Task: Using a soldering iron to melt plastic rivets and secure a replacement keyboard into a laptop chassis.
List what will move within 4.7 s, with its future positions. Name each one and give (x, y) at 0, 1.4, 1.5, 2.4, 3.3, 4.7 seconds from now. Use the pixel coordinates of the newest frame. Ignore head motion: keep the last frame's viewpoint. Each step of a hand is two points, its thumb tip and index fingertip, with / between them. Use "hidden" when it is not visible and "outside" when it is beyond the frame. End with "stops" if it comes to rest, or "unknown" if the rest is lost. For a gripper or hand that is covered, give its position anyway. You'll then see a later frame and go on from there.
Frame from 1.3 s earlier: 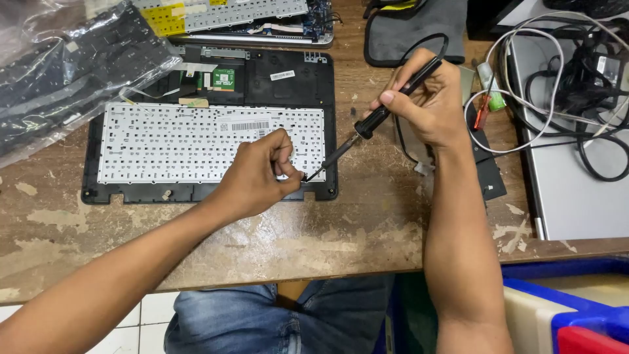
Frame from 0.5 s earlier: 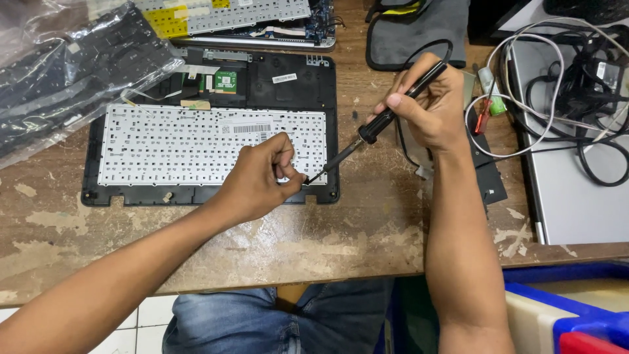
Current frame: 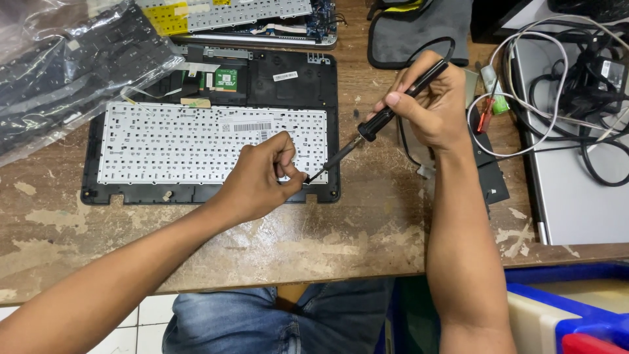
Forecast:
black soldering iron: (375, 124) (379, 124) (378, 124) (375, 126) (377, 126) (407, 113)
left hand: (304, 178)/(285, 172) (301, 179)/(283, 172) (302, 178)/(283, 171) (302, 177)/(283, 172) (303, 178)/(300, 165) (280, 170)/(305, 163)
right hand: (385, 94)/(403, 92) (389, 94)/(405, 92) (387, 94)/(405, 92) (384, 98)/(402, 94) (388, 95)/(407, 94) (421, 72)/(433, 80)

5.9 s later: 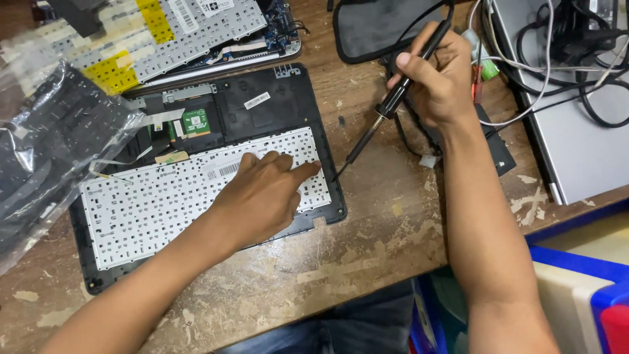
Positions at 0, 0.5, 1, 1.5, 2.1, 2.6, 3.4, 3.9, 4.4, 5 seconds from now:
left hand: (288, 191)/(315, 170) (286, 185)/(316, 160) (315, 157)/(320, 153) (318, 156)/(322, 153) (317, 155)/(322, 155) stops
right hand: (397, 56)/(411, 63) (401, 49)/(412, 55) (404, 47)/(415, 55) (405, 43)/(418, 55) (400, 44)/(414, 54) (400, 43)/(415, 52) (396, 48)/(410, 55) stops

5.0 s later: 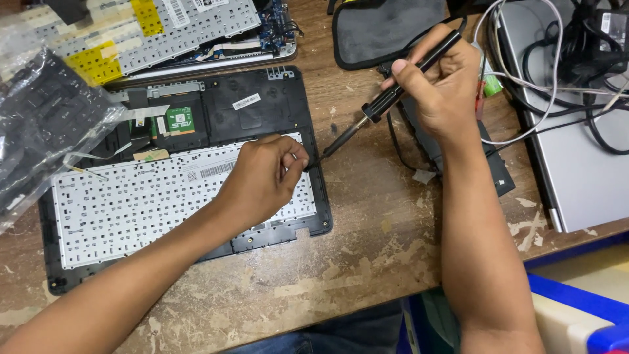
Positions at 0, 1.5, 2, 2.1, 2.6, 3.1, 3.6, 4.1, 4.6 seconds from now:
right hand: (393, 58)/(409, 67) (394, 63)/(413, 69) (399, 66)/(417, 71) stops

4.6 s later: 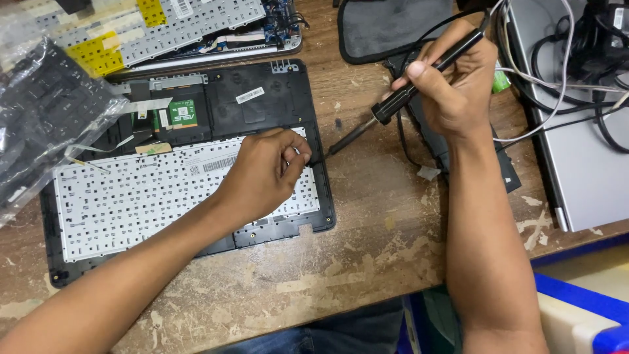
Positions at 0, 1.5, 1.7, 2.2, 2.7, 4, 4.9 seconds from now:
black soldering iron: (390, 106) (390, 106) (391, 106) (389, 106) (388, 105) (391, 108) (393, 121)
right hand: (406, 64)/(426, 67) (406, 64)/(426, 67) (410, 62)/(430, 65) (407, 63)/(427, 66) (404, 63)/(425, 68) (406, 72)/(428, 72) (408, 91)/(434, 89)

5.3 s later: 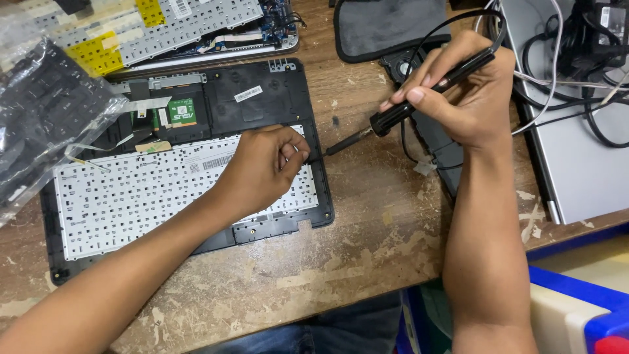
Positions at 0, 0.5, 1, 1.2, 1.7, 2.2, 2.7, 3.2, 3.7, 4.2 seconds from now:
black soldering iron: (389, 118) (390, 120) (390, 121) (387, 122) (381, 119) (381, 120) (427, 129) (414, 151) (407, 152) (406, 152)
small black plastic piece: (309, 160) (308, 159) (304, 157) (302, 156) (298, 155) (298, 155) (323, 157) (332, 158) stops
left hand: (303, 155)/(309, 158) (302, 152)/(307, 157) (292, 156)/(300, 156) (293, 152)/(299, 155) (274, 196)/(295, 176) (267, 211)/(303, 172) (273, 211)/(301, 174) (297, 220)/(300, 176) (298, 218)/(302, 174) (299, 217)/(304, 172)
right hand: (406, 90)/(430, 88) (406, 94)/(429, 91) (405, 94)/(429, 92) (400, 99)/(428, 94) (385, 88)/(420, 77) (390, 95)/(417, 78) (458, 110)/(468, 105) (442, 142)/(451, 140) (435, 144)/(448, 144) (430, 145)/(445, 140)

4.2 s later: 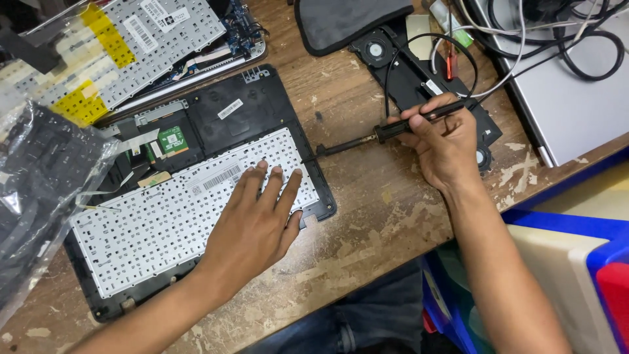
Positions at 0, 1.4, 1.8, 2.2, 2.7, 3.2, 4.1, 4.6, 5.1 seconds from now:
black soldering iron: (390, 131) (399, 133) (396, 132) (394, 132) (393, 133) (392, 132) (378, 113) (379, 116) (381, 119)
right hand: (412, 120)/(424, 112) (426, 113)/(441, 108) (421, 114)/(433, 109) (418, 113)/(431, 109) (418, 113)/(430, 108) (410, 112)/(430, 109) (393, 80)/(414, 78) (394, 87)/(417, 84) (396, 90)/(420, 85)

